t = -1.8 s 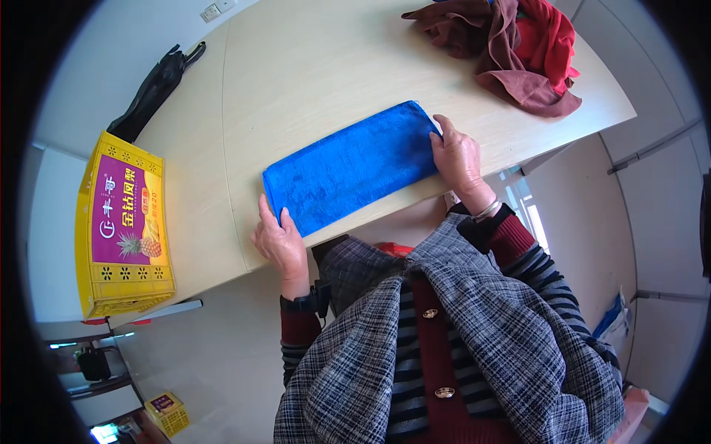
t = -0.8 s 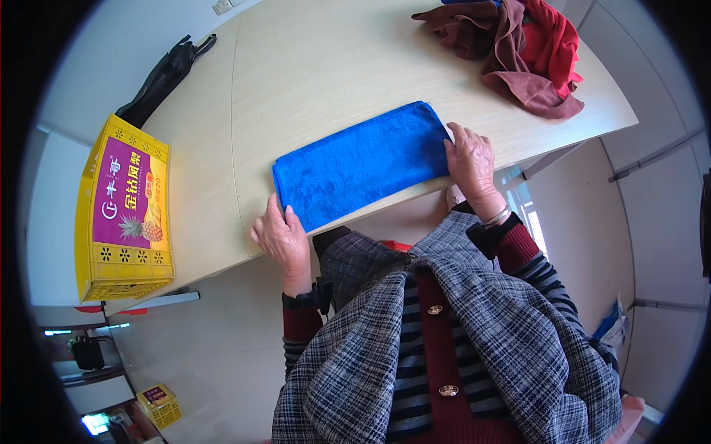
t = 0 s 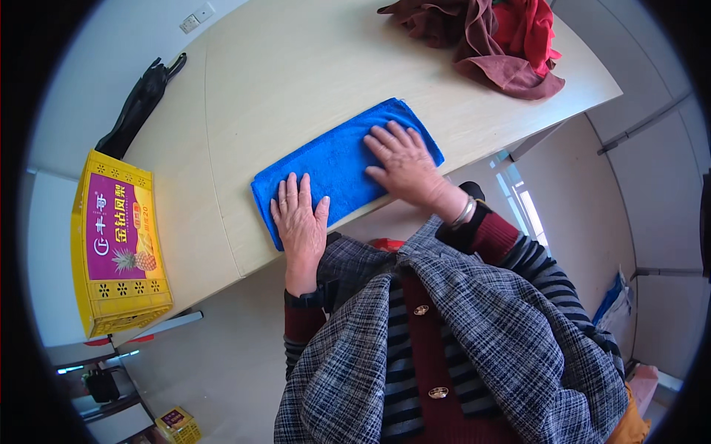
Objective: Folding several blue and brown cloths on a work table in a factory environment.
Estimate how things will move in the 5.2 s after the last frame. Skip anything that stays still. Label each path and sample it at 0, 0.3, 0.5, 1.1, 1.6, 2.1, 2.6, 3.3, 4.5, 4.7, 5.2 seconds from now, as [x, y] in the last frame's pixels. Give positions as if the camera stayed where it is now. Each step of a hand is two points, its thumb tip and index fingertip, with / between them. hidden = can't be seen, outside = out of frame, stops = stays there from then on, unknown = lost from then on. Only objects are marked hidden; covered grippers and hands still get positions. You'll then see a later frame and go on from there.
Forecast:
left hand: [323, 199]/[302, 177] [331, 194]/[312, 172] [379, 214]/[380, 184] [396, 202]/[395, 177] [328, 190]/[308, 168] [327, 193]/[306, 170] [358, 209]/[355, 194] [368, 212]/[364, 188] [262, 202]/[249, 184] [269, 190]/[260, 173] [268, 187]/[261, 176]
right hand: [370, 171]/[368, 137] [390, 147]/[391, 117] [365, 156]/[362, 128] [365, 149]/[361, 121] [347, 175]/[342, 146] [413, 143]/[415, 114] [392, 192]/[383, 178] [376, 210]/[364, 184] [417, 125]/[410, 99] [398, 110]/[386, 93] [398, 110]/[391, 102]

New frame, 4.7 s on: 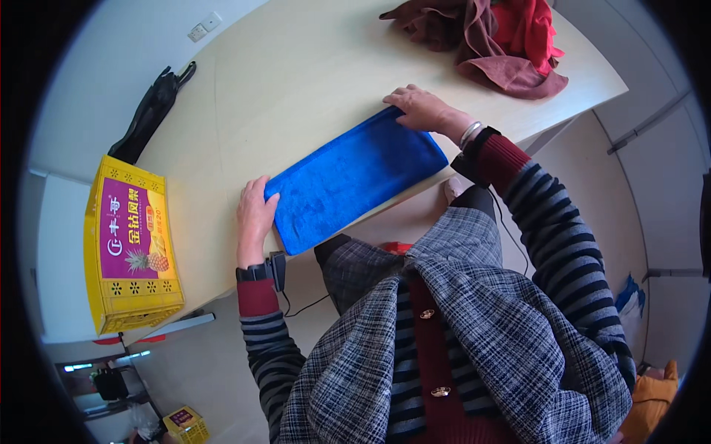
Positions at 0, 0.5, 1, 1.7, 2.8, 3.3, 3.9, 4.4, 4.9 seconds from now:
blue cloth: [353, 178] [350, 175] [325, 145] [338, 181] [343, 169] [355, 163] [348, 166] [338, 178] [349, 174]
left hand: [276, 196]/[267, 179] [274, 192]/[268, 182] [223, 186]/[221, 178] [244, 191]/[238, 186] [335, 197]/[307, 181] [366, 173]/[340, 154] [332, 177]/[306, 162] [287, 198]/[263, 185] [350, 188]/[335, 162]
right hand: [399, 115]/[387, 99] [398, 116]/[392, 107] [417, 85]/[415, 74] [385, 110]/[385, 98] [417, 148]/[405, 127] [373, 157]/[362, 135] [395, 142]/[386, 117] [396, 144]/[395, 112] [348, 184]/[341, 153]

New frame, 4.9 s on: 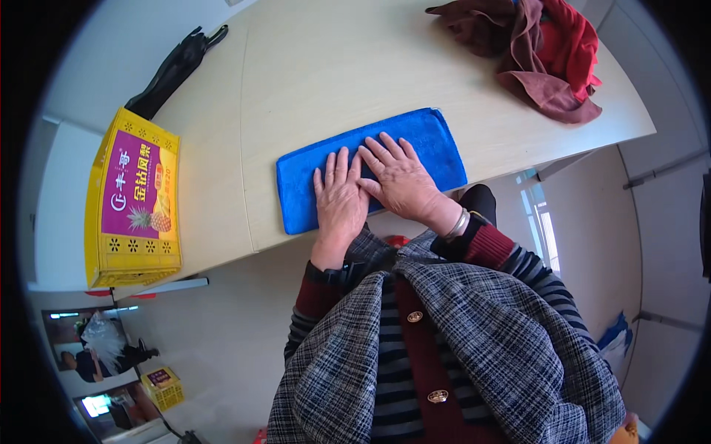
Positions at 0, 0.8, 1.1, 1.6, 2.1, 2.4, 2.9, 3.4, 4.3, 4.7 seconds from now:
blue cloth: [370, 166] [371, 164] [373, 164] [353, 163] [343, 164] [350, 158] [393, 148] [386, 150] [397, 157] [387, 161]
left hand: [368, 181]/[357, 152] [314, 187]/[295, 174] [304, 184]/[290, 189] [278, 181]/[281, 166] [274, 162]/[272, 141] [301, 130]/[278, 105] [396, 124]/[373, 90] [345, 134]/[335, 115] [389, 182]/[375, 143] [390, 184]/[372, 147]
right hand: [368, 177]/[365, 145] [386, 180]/[381, 147] [359, 178]/[360, 143] [349, 179]/[343, 145] [336, 162]/[330, 138] [354, 206]/[345, 181] [379, 233]/[375, 212] [379, 225]/[367, 196] [369, 162]/[367, 138] [385, 148]/[388, 119]

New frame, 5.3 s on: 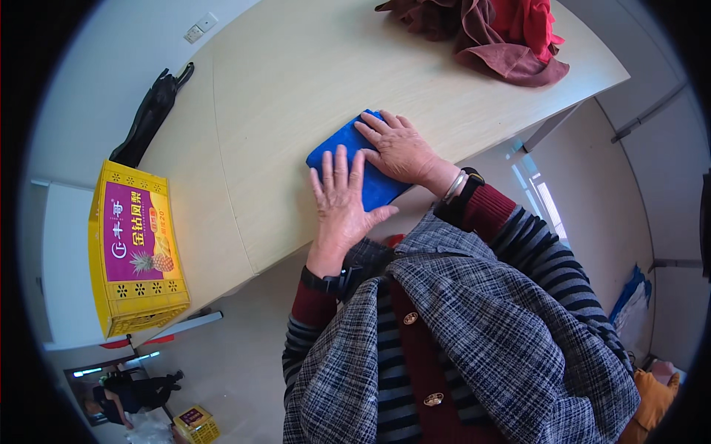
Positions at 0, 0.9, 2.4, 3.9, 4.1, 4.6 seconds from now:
left hand: [390, 202]/[351, 152] [352, 125]/[348, 117] [334, 145]/[320, 132] [379, 210]/[356, 166] [369, 214]/[359, 174] [391, 180]/[371, 151]
right hand: [362, 152]/[360, 122] [384, 128]/[388, 119] [385, 122]/[390, 121] unknown

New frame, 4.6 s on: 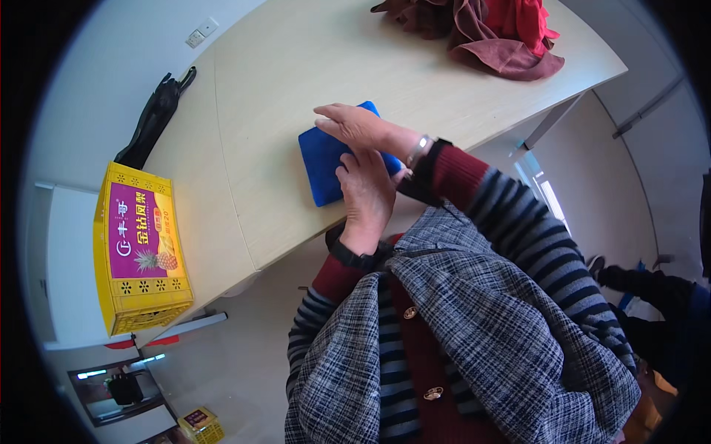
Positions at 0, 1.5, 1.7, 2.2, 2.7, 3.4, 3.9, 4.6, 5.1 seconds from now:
blue cloth: [344, 154] [354, 144] [351, 143] [352, 149] [352, 150] [344, 152] [261, 180] [206, 202] [207, 196]
left hand: [387, 176]/[367, 148] [348, 144]/[328, 127] [351, 144]/[328, 127] [340, 150]/[312, 136] unknown
right hand: [319, 132]/[316, 116] [346, 145]/[343, 117] [347, 141]/[345, 114] [355, 129]/[360, 102] [352, 136]/[350, 110] [357, 127]/[354, 107] [360, 143]/[354, 120] [405, 127]/[401, 114] [489, 59]/[488, 51]

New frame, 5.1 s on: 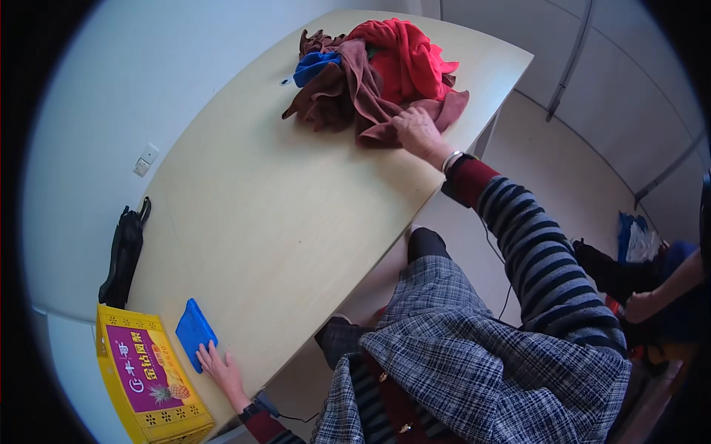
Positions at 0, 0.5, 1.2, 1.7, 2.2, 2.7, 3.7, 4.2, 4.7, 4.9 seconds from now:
brown cloth: [389, 111] [348, 195] [321, 252] [306, 264] [283, 275] [285, 279] [284, 284] [308, 279] [312, 276] [315, 276]
left hand: [226, 357]/[208, 340] [286, 281]/[290, 275] [243, 330]/[246, 336] [213, 344]/[214, 342] [171, 350]/[168, 341] [161, 347]/[159, 339] [181, 348]/[183, 345] [219, 347]/[215, 347] [294, 262]/[291, 258] [297, 261]/[294, 260]
right hand: [397, 128]/[393, 122] [299, 294]/[294, 286] [341, 126]/[349, 120] [334, 118]/[331, 119] [345, 80]/[337, 80] [352, 79]/[344, 79] [371, 94]/[371, 98] [397, 125]/[400, 123] [324, 274]/[310, 236] [327, 275]/[314, 238]

